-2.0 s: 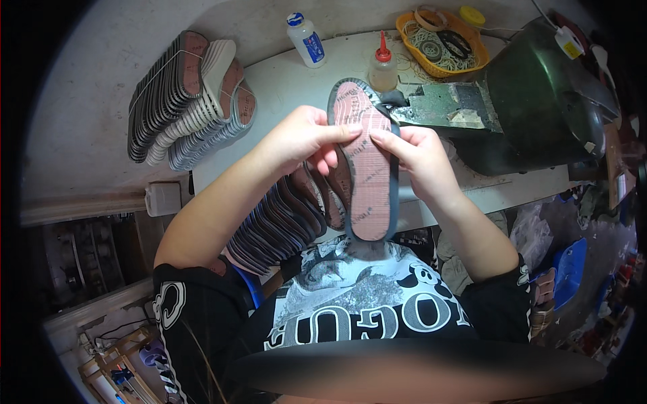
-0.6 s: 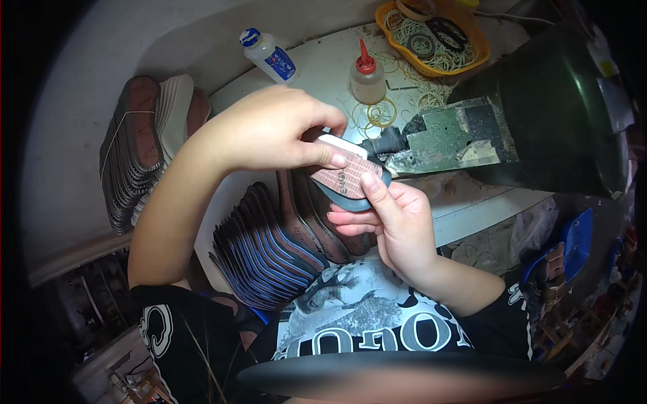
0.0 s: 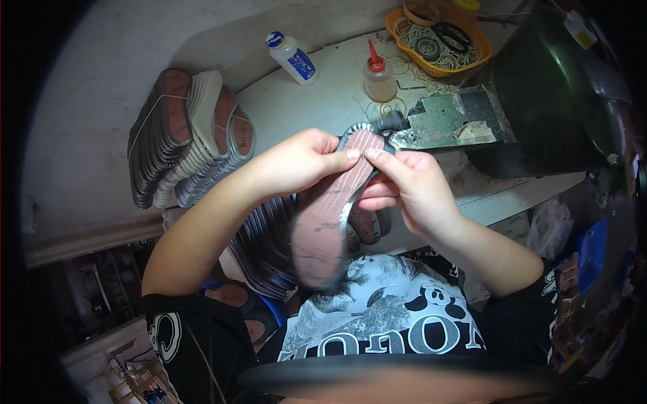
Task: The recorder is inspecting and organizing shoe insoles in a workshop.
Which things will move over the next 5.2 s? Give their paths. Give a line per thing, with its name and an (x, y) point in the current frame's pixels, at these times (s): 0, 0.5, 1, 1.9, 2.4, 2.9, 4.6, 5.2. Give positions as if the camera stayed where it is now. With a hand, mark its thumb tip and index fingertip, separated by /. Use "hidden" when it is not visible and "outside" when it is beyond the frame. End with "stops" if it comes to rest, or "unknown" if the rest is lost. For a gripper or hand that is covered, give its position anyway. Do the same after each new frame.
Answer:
pink insole with gray-blue edging: (334, 202) (385, 187) (328, 168) (326, 201) stops
pink insole with gray-blue edging: (303, 227) (303, 227) (302, 217) (301, 199) (353, 193) (331, 160) (325, 151) (352, 187)
left hand: (364, 158)/(341, 178) (365, 138)/(336, 176) (315, 113)/(323, 140) (263, 207)/(239, 193) (355, 202)/(354, 172) (333, 133)/(332, 121) (348, 146)/(338, 120) (366, 142)/(350, 164)
right hand: (375, 149)/(362, 166) (424, 226)/(412, 223) (358, 216)/(349, 210) (320, 236)/(324, 229) (364, 224)/(357, 223) (370, 218)/(363, 216) (377, 153)/(356, 158) (365, 185)/(359, 186)

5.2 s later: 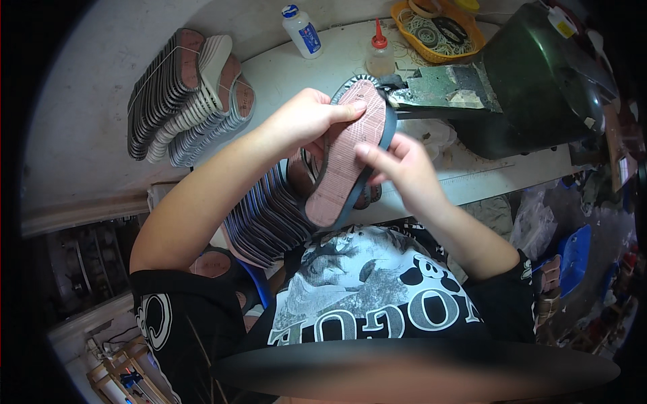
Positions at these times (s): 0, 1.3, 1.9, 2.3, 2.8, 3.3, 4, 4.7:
pink insole with gray-blue edging: (350, 151) (360, 81) (315, 111) (338, 155) (387, 130) (313, 148) (323, 150) (323, 150)
pink insole with gray-blue edging: (287, 197) (287, 197) (287, 197) (287, 197) (287, 197) (285, 188) (282, 177) (335, 148)
left hand: (368, 106)/(349, 129) (359, 111)/(367, 83) (366, 113)/(342, 117) (371, 109)/(348, 130) (378, 97)/(342, 133) (275, 89)/(287, 108) (287, 191)/(271, 167) (342, 144)/(344, 132)
right hand: (364, 145)/(357, 148) (375, 120)/(356, 126) (387, 114)/(365, 123) (389, 111)/(372, 121) (419, 183)/(412, 181) (345, 163)/(343, 159) (308, 199)/(317, 201) (350, 181)/(348, 189)

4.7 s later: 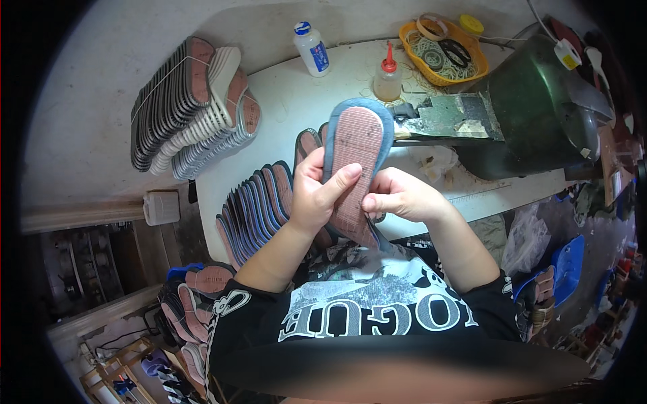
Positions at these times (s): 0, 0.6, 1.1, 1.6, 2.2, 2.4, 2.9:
pink insole with gray-blue edging: (355, 174) (363, 139) (383, 133) (358, 125) (333, 130) (346, 140) (379, 125)
left hand: (354, 166)/(356, 154) (362, 102)/(350, 93) (377, 96)/(364, 97) (357, 93)/(322, 55) (335, 146)/(341, 128) (344, 140)/(343, 123) (376, 107)/(367, 100)
right hand: (361, 201)/(356, 208) (382, 194)/(368, 185) (390, 194)/(377, 201) (374, 167)/(361, 180) (381, 202)/(390, 182) (386, 203)/(394, 186) (395, 184)/(384, 190)

